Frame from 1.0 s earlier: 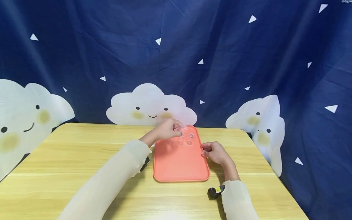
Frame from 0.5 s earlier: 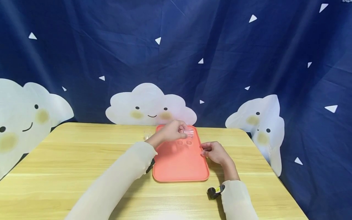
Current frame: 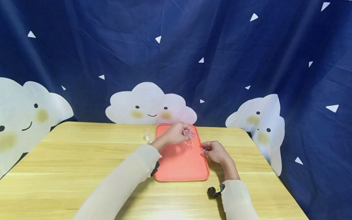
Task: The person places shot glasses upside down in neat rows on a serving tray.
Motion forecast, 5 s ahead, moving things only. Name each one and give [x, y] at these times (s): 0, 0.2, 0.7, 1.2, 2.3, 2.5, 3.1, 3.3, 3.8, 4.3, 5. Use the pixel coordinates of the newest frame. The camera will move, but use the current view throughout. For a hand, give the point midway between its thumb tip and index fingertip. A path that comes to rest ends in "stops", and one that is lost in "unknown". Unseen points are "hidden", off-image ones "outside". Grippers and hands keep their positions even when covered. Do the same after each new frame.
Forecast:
clear shot glass: [189, 133] [190, 135] [191, 140] [191, 144] stops
left hand: [189, 137] [191, 139] [189, 142] [189, 146] [192, 144] [191, 144] [184, 135] [178, 132] [156, 127] [145, 130] [147, 133]

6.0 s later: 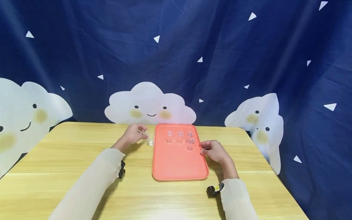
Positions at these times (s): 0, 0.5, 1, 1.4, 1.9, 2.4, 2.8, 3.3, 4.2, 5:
clear shot glass: [145, 133] [142, 123] [150, 120] [162, 123] [173, 130] [177, 135] [178, 138] [181, 138] [180, 139] [181, 144]
left hand: [146, 134] [144, 122] [154, 120] [164, 124] [176, 130] [181, 135] [182, 138] [181, 139] [180, 142] [179, 146]

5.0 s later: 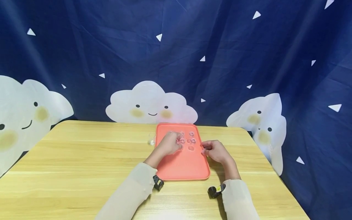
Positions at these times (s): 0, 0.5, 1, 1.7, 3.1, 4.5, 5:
left hand: [180, 146] [181, 140] [173, 131] [157, 125] [152, 138] [151, 134] [153, 130]

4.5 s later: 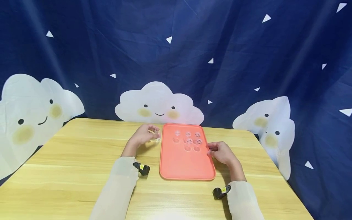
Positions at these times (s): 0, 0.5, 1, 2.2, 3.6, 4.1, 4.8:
clear shot glass: [158, 136] [160, 132] [165, 131] [168, 131] [168, 130] [171, 132] [178, 140]
left hand: [158, 134] [161, 130] [166, 130] [168, 130] [168, 133] [172, 134] [177, 143]

